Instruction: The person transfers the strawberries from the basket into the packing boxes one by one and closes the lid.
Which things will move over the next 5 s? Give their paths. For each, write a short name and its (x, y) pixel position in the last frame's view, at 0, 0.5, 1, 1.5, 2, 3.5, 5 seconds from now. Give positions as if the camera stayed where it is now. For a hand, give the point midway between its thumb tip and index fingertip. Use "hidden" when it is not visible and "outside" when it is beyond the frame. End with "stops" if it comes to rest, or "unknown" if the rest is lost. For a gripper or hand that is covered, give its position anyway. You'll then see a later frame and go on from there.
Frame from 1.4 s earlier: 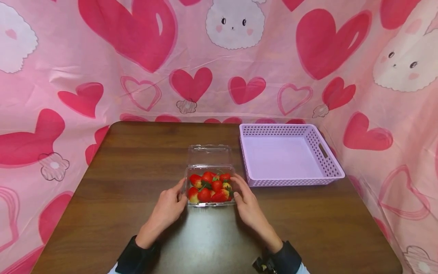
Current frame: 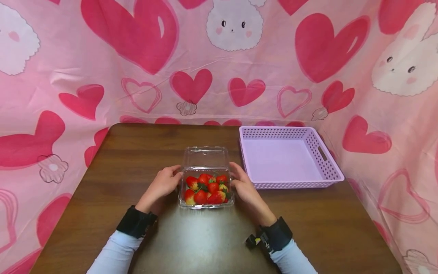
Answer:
left hand: (181, 171) (182, 169) (182, 169) (182, 167) (182, 168) (178, 183) (179, 190)
right hand: (230, 174) (229, 173) (231, 171) (234, 168) (234, 166) (235, 182) (231, 192)

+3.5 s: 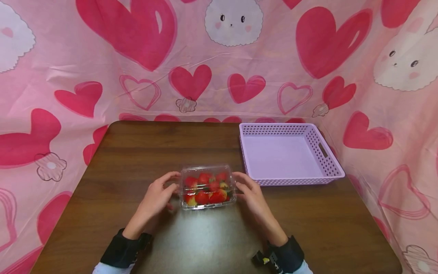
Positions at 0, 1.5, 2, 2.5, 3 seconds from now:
right hand: (235, 180) (231, 189) stops

